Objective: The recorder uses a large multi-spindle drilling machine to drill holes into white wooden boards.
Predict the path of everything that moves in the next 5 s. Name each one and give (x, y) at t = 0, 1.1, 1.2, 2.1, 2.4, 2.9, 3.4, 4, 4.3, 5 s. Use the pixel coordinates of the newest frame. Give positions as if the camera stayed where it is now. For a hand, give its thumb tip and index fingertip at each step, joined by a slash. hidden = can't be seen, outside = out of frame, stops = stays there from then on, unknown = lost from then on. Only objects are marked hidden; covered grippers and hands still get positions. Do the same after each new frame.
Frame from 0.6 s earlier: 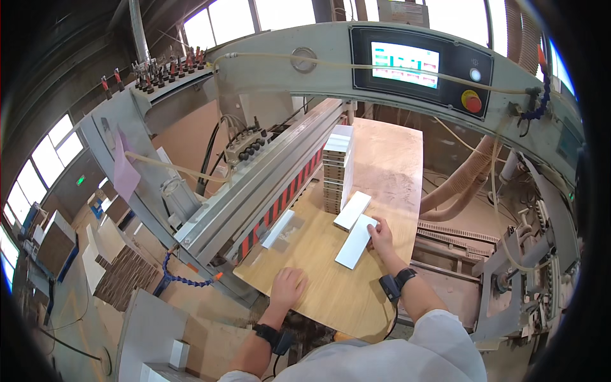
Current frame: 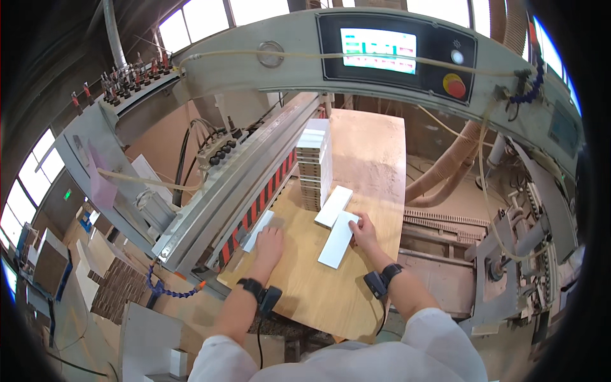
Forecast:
white rectangular wooden board: (258, 231) (252, 314) (238, 325) (202, 351) (200, 349) (176, 362) (186, 356) hidden hidden hidden
white rectangular wooden board: (338, 239) (271, 229) (267, 227) (265, 229) (270, 225) (253, 233) stops
white rectangular wooden board: (333, 205) (333, 205) (333, 205) (333, 205) (333, 205) (333, 205) (333, 205) (333, 205) (332, 209) (313, 223)
left hand: (281, 238)/(280, 234) (283, 322)/(271, 298) (268, 331)/(252, 310) (220, 352)/(202, 342) (220, 345)/(205, 336) (183, 355)/(177, 351) (180, 357)/(180, 358) (216, 320)/(213, 317) (285, 282)/(279, 274) (272, 278)/(269, 274)
right hand: (351, 223)/(354, 216) (293, 213)/(296, 207) (286, 212)/(289, 205) (285, 210)/(287, 199) (295, 202)/(295, 191) (307, 226)/(307, 220) (301, 233)/(302, 229) (348, 199)/(360, 191) (335, 203)/(349, 192) (317, 221)/(321, 208)

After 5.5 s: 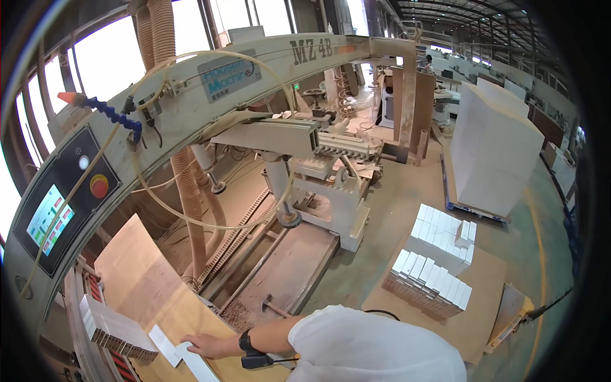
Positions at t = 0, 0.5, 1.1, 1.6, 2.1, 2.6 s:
white rectangular wooden board: (198, 364) (202, 370) (207, 365) (169, 375) outside (164, 377)
left hand: outside outside (159, 379)/(156, 376) outside outside unknown
right hand: (190, 349)/(183, 341) (193, 354)/(186, 343) (197, 341)/(192, 337) (161, 352)/(158, 351) (149, 375)/(148, 376) (142, 359)/(137, 347)

